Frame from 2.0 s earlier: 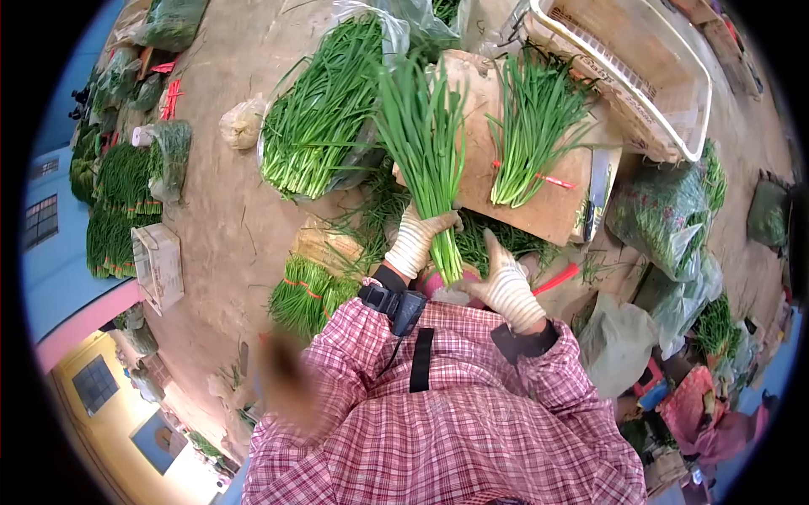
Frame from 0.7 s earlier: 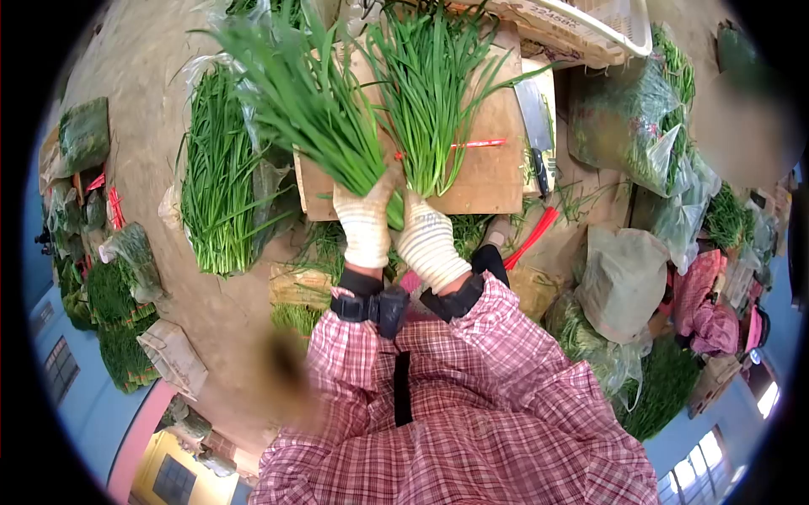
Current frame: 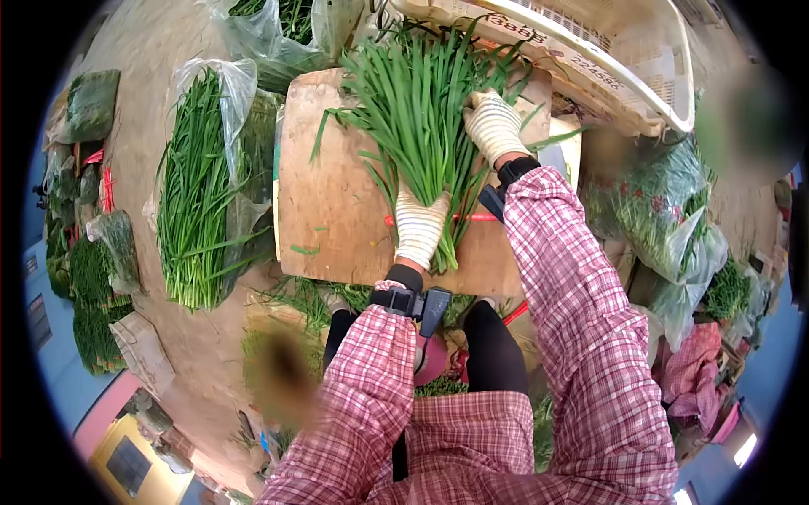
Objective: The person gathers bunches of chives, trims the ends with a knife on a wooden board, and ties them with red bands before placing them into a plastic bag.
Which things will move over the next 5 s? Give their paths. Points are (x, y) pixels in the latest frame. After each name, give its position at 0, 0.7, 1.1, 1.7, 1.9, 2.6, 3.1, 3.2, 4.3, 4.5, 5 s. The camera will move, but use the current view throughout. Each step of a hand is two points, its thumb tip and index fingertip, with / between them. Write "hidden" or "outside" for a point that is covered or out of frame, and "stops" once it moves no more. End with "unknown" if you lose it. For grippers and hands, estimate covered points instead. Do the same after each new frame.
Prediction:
bunch of green chives: (415, 136) (401, 140) (435, 182) (435, 182) (435, 182) hidden hidden hidden hidden hidden hidden
left hand: (445, 188)/(419, 164) (455, 213)/(395, 172) (412, 202)/(396, 181) (410, 228)/(396, 210) (421, 233)/(396, 201) (270, 267)/(259, 249) (207, 307)/(214, 302) (206, 306)/(210, 301) (183, 302)/(164, 299) (188, 295)/(180, 286) (209, 276)/(178, 263)
right hand: (467, 104)/(468, 95) (425, 274)/(447, 233) (455, 255)/(450, 240) (467, 239)/(496, 224) (471, 244)/(492, 223) (405, 214)/(411, 208) (189, 293)/(163, 292) (205, 293)/(169, 291) (183, 288)/(164, 284) (185, 287)/(169, 285) (176, 284)/(168, 278)

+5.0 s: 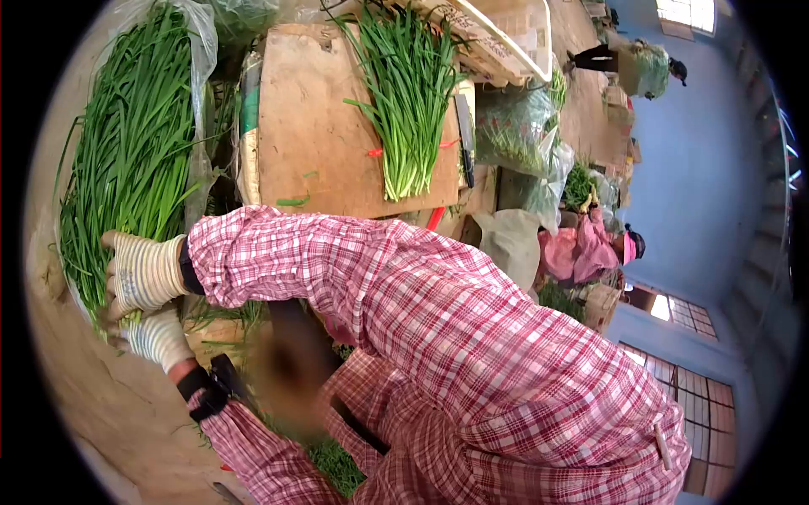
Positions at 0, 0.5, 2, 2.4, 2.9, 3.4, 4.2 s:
bunch of green chives: hidden (104, 266) outside (346, 434) (318, 426) (310, 428) (303, 475)
left hand: (165, 292)/(118, 294) (148, 271)/(128, 255) unknown
right hand: (136, 313)/(121, 310) (126, 308)/(104, 321) unknown

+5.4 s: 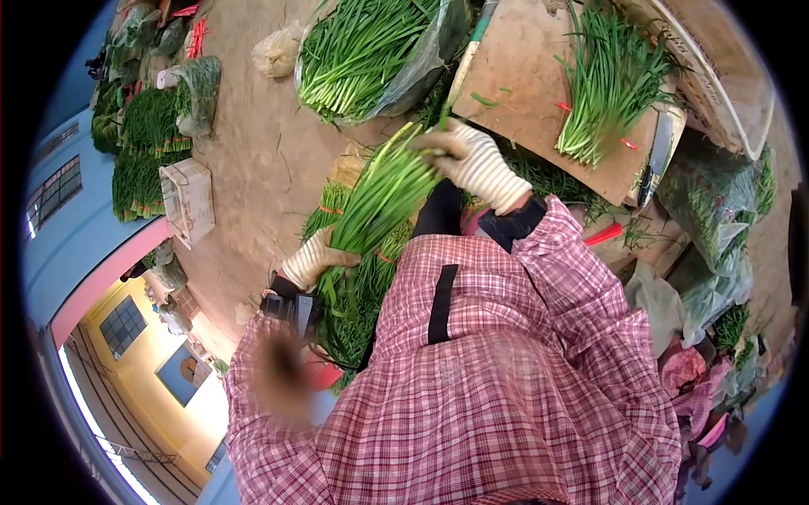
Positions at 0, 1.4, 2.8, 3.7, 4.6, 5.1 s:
bunch of green chives: (369, 212) (366, 206) (362, 209) (344, 203) (347, 209) (350, 214)
left hand: (359, 258)/(365, 232) (359, 245)/(368, 234) (348, 259)/(351, 245) (327, 240)/(347, 232) (334, 239)/(353, 229) (343, 249)/(356, 231)
right hand: (431, 157)/(419, 142) (421, 167)/(419, 160) (434, 134)/(438, 127) (390, 164)/(392, 168) (412, 146)/(411, 141) (404, 173)/(400, 164)

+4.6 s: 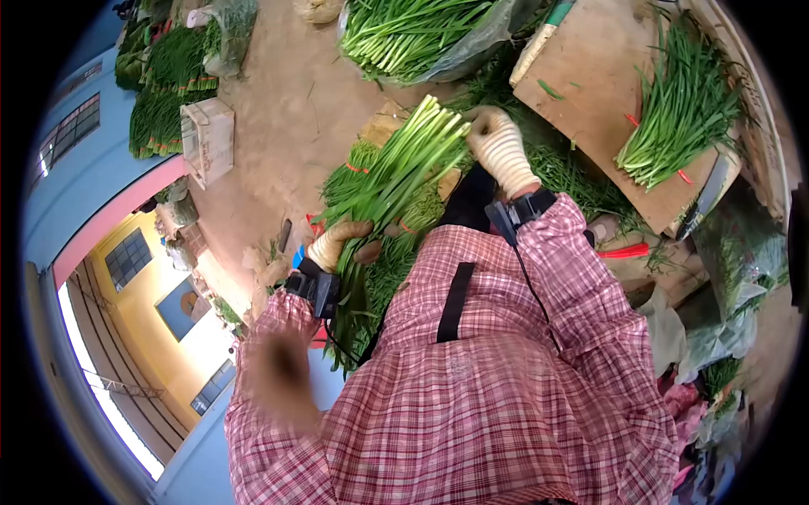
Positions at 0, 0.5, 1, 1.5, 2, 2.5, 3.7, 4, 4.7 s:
bunch of green chives: (384, 187) (387, 194) (379, 188) (442, 201) (559, 109) (568, 110) (615, 90) (688, 103) (669, 124)
left hand: (365, 220)/(386, 210) (374, 234)/(390, 212) (362, 236)/(372, 212) (396, 214)/(420, 197) (502, 10)/outside (590, 151)/(588, 136) (640, 168)/(639, 156) (694, 163)/(688, 136) (662, 155)/(644, 101)
right hand: (467, 126)/(467, 120) (454, 155)/(450, 143) (532, 108)/(531, 103) (503, 242)/(488, 213) (563, 231)/(551, 198) (556, 197)/(552, 183) (590, 207)/(617, 172) (639, 168)/(651, 158) (655, 187)/(657, 186)

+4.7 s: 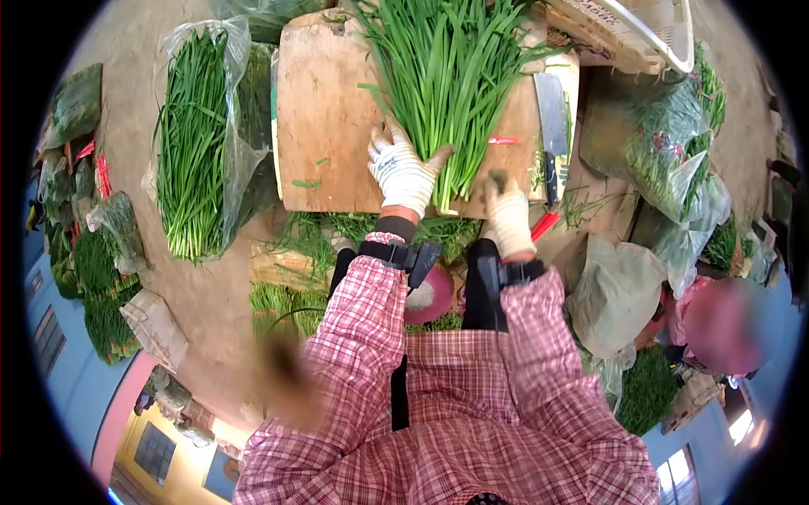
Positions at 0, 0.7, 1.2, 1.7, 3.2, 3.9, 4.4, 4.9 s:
bunch of green chives: hidden hidden hidden hidden (180, 212) (142, 217) hidden (174, 367)
red tie band: (498, 140) (498, 140) (496, 142) (471, 142) hidden hidden (507, 104) (507, 104)
left hand: (450, 147)/(390, 112) (395, 154)/(385, 139) (389, 141)/(390, 136) (437, 147)/(440, 148) (200, 253)/(192, 247) (203, 230)/(173, 221) (81, 329)/(66, 306) (144, 324)/(148, 315)
right hand: (478, 179)/(487, 173) (463, 226)/(461, 217) (510, 142)/(508, 135) (474, 143)/(471, 137) (197, 238)/(175, 241) (157, 231)/(139, 228) unknown

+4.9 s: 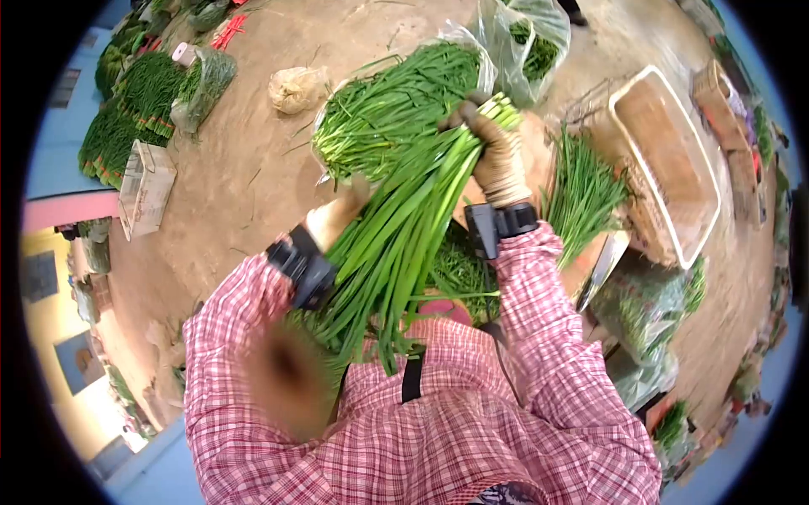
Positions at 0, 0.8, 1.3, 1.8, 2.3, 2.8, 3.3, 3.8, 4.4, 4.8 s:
bunch of green chives: (404, 221) (373, 266) (368, 290) (353, 305) (359, 300) (342, 300) (341, 309) (284, 310) (314, 321) (324, 317)
left hand: (349, 167)/(398, 170) (356, 316)/(352, 267) (344, 337)/(338, 280) (336, 360)/(330, 306) (338, 365)/(334, 323) (322, 361)/(319, 320) (325, 360)/(322, 321) (270, 330)/(288, 293) (302, 315)/(343, 292) (324, 308)/(365, 287)
right hand: (471, 108)/(471, 90) (448, 231)/(445, 235) (433, 242)/(443, 228) (466, 220)/(466, 213) (507, 212)/(505, 214) (455, 224)/(462, 211) (420, 256)/(419, 242) (467, 232)/(465, 220) (420, 243)/(448, 210) (419, 234)/(432, 228)

